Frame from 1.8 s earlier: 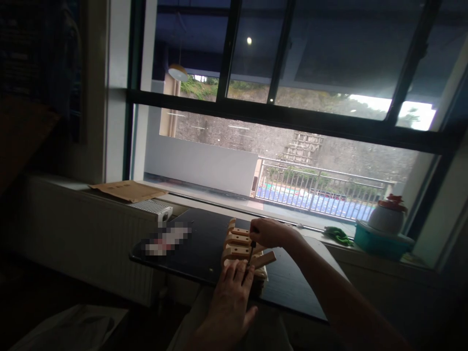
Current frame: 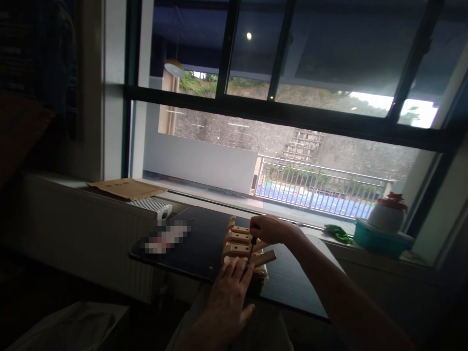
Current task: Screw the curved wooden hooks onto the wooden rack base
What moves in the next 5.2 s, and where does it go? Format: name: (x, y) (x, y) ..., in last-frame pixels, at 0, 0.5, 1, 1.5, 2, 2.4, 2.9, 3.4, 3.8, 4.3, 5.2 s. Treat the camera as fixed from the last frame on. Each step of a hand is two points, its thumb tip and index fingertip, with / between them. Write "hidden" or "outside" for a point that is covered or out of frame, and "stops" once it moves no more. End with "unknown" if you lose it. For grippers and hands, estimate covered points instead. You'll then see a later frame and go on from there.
right hand: (249, 236)/(251, 233) (251, 235)/(253, 232) (250, 233)/(252, 229) (250, 232)/(252, 229) (251, 232)/(254, 232) (250, 227)/(253, 229) (249, 231)/(251, 228) (251, 234)/(253, 232) (251, 231)/(253, 229) (250, 231)/(252, 228) (251, 227)/(251, 230)

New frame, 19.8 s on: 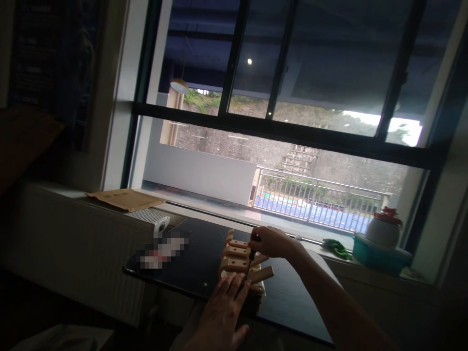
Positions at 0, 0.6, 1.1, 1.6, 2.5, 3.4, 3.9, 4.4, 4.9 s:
left hand: (241, 328)/(250, 282) (241, 328)/(251, 282) (242, 328)/(251, 282) (242, 328)/(250, 282) (242, 329)/(251, 283) (243, 328)/(251, 282) (242, 328)/(251, 283) (241, 326)/(251, 282) (235, 294)/(253, 280)

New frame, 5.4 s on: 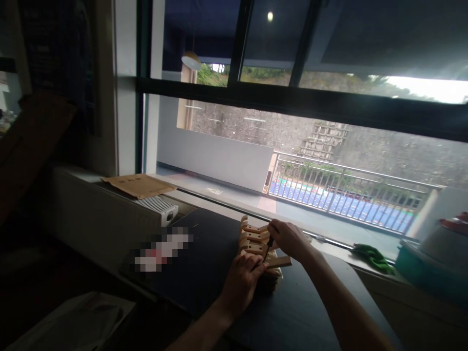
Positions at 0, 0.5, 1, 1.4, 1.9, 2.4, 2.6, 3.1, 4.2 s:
black-handled screwdriver: (270, 244) (273, 225) stops
left hand: (258, 273)/(271, 265) (267, 248)/(272, 242) (264, 248)/(270, 244) (269, 253)/(271, 244) (265, 267)/(271, 247) (266, 266)/(271, 247) stops
right hand: (269, 226)/(269, 233) (272, 214)/(268, 215) (268, 218)/(266, 216) (273, 218)/(276, 221) stops

